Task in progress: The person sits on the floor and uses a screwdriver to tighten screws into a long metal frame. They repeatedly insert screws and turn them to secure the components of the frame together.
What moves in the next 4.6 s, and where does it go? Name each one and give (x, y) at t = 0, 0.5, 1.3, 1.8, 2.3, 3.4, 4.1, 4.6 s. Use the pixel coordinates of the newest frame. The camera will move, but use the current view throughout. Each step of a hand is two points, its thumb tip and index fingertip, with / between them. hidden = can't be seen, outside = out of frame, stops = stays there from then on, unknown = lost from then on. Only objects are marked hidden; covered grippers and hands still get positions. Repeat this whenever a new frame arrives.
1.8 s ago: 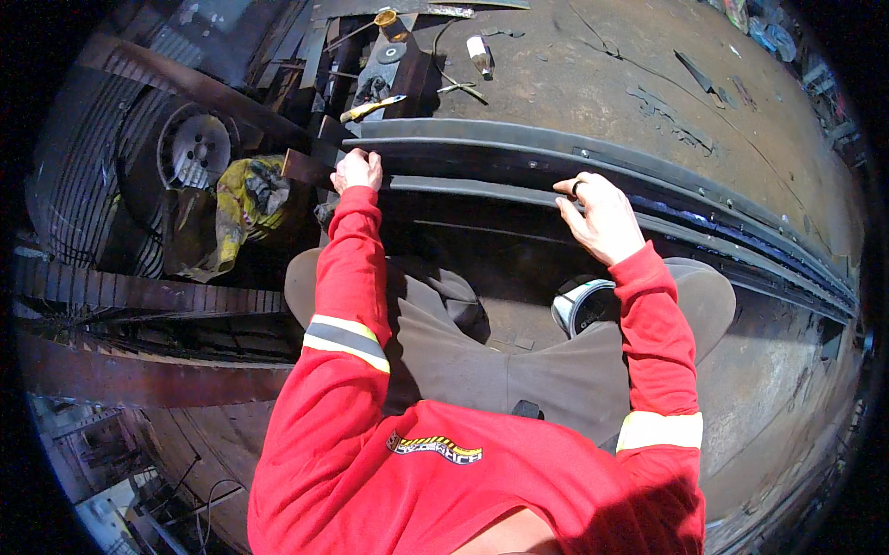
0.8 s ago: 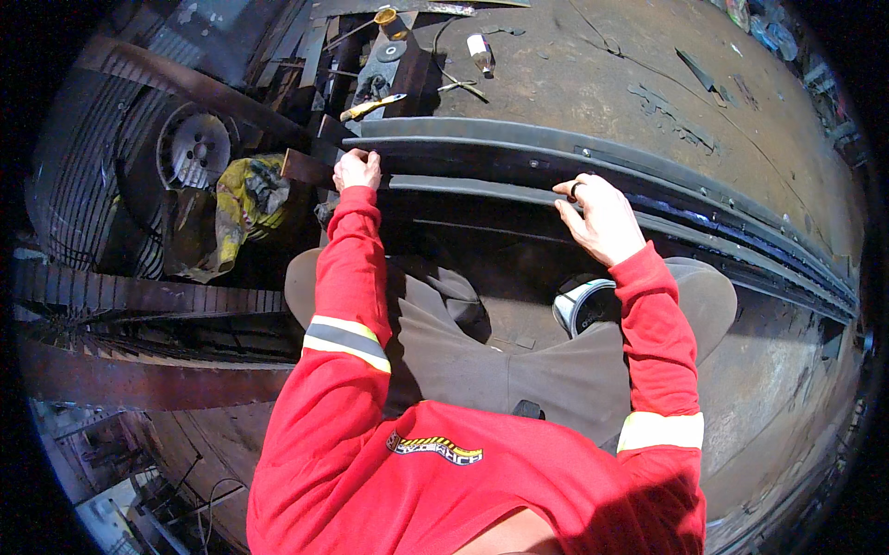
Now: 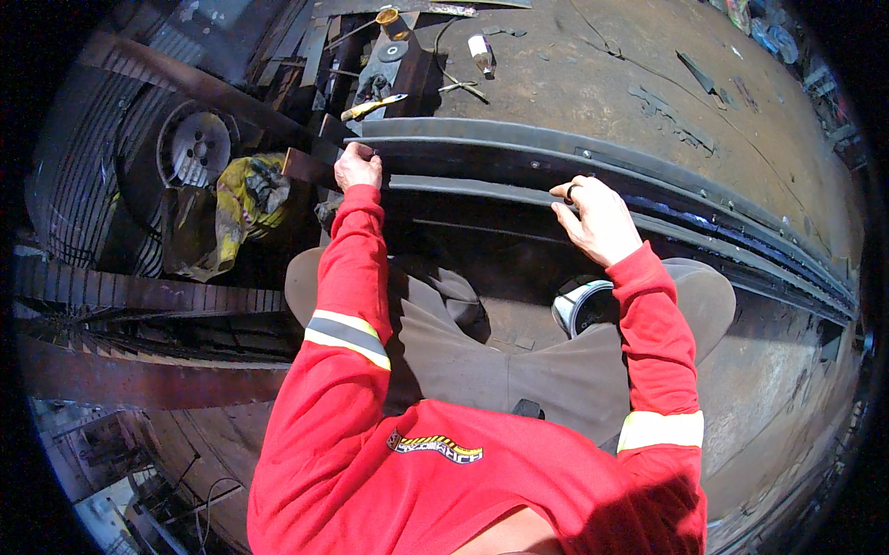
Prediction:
left hand: (376, 155)/(368, 153) (376, 154)/(372, 151) (373, 162)/(364, 156) (378, 160)/(367, 150) (389, 165)/(380, 153) (404, 164)/(375, 157) (407, 176)/(368, 156) (432, 159)/(417, 153)

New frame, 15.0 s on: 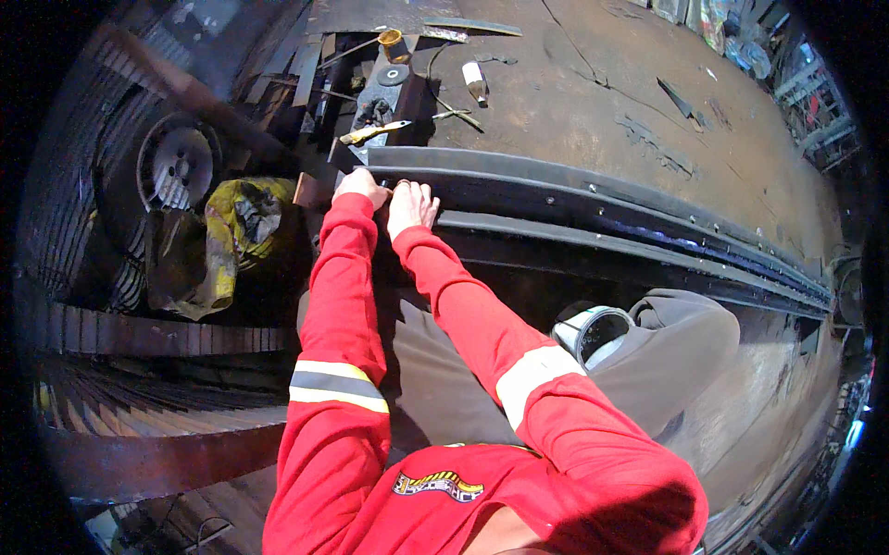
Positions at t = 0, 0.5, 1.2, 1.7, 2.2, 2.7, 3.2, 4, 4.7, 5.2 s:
left hand: (389, 189)/(368, 184) (388, 149)/(377, 150) (381, 150)/(372, 146) (378, 152)/(369, 147) (373, 153)/(363, 147) (384, 203)/(371, 201) (381, 193)/(369, 200) (386, 195)/(373, 202) (386, 195)/(372, 196) (388, 198)/(379, 212)
right hand: (401, 193)/(402, 190) (382, 202)/(398, 199) (379, 192)/(398, 197) (381, 188)/(397, 186) (385, 193)/(412, 185) (375, 194)/(395, 194) (372, 189)/(395, 190) (373, 187)/(395, 186) (376, 188)/(392, 188) (380, 188)/(395, 191)

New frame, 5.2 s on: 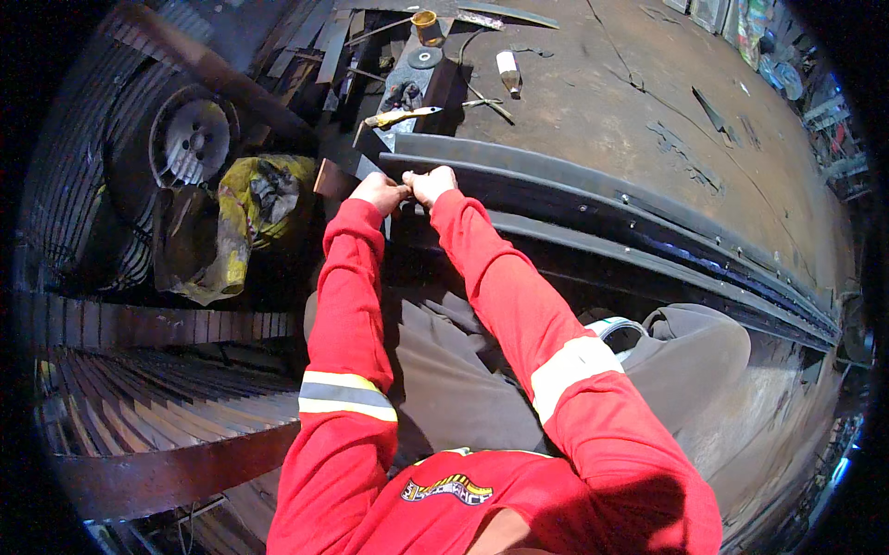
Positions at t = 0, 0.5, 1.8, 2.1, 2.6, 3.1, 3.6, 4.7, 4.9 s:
small black cylindrical fitting: (407, 190) (401, 187) hidden hidden hidden (377, 181) stops
small black cylindrical fitting: hidden hidden (592, 238) (588, 226) (573, 214) (574, 213) (571, 214) stops
left hand: (408, 188)/(397, 202) (408, 186)/(388, 193) (419, 144)/(402, 164) (455, 119)/(457, 138) (548, 174)/(536, 171) (575, 212)/(554, 218) (574, 215)/(547, 216) (573, 212)/(549, 213) (569, 210)/(550, 216)
right hand: (399, 177)/(415, 180) (390, 176)/(408, 178) (582, 242)/(591, 235) (578, 230)/(593, 229) (564, 219)/(580, 223) (576, 223)/(578, 222) stops

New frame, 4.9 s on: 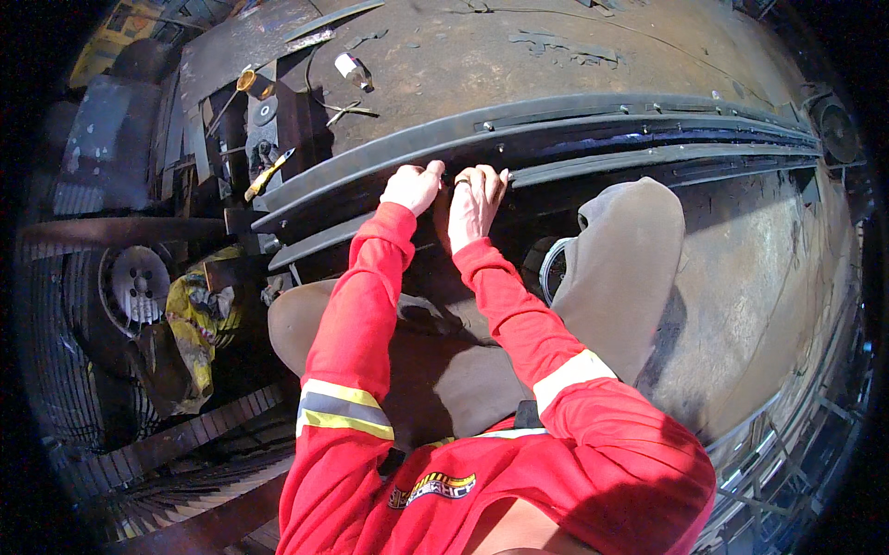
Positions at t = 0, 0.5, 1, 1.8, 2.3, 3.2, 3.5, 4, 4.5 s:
orange and black screwdriver: hidden hidden hidden hidden hidden (399, 495) (348, 385) (352, 191) (374, 207)
left hand: (443, 169)/(432, 184) (448, 171)/(433, 183) (447, 168)/(432, 182) (388, 328)/(386, 329) (398, 457)/(402, 458) (407, 503)/(408, 498) (376, 393)/(362, 377) (353, 209)/(350, 188) (367, 222)/(369, 204)
right hand: (451, 185)/(457, 178) (451, 183)/(460, 178) (456, 182)/(460, 178) (460, 183)/(470, 187) (457, 174)/(471, 175) (439, 171)/(458, 165) (433, 184)/(447, 170) (437, 183)/(452, 177) (445, 176)/(462, 178)

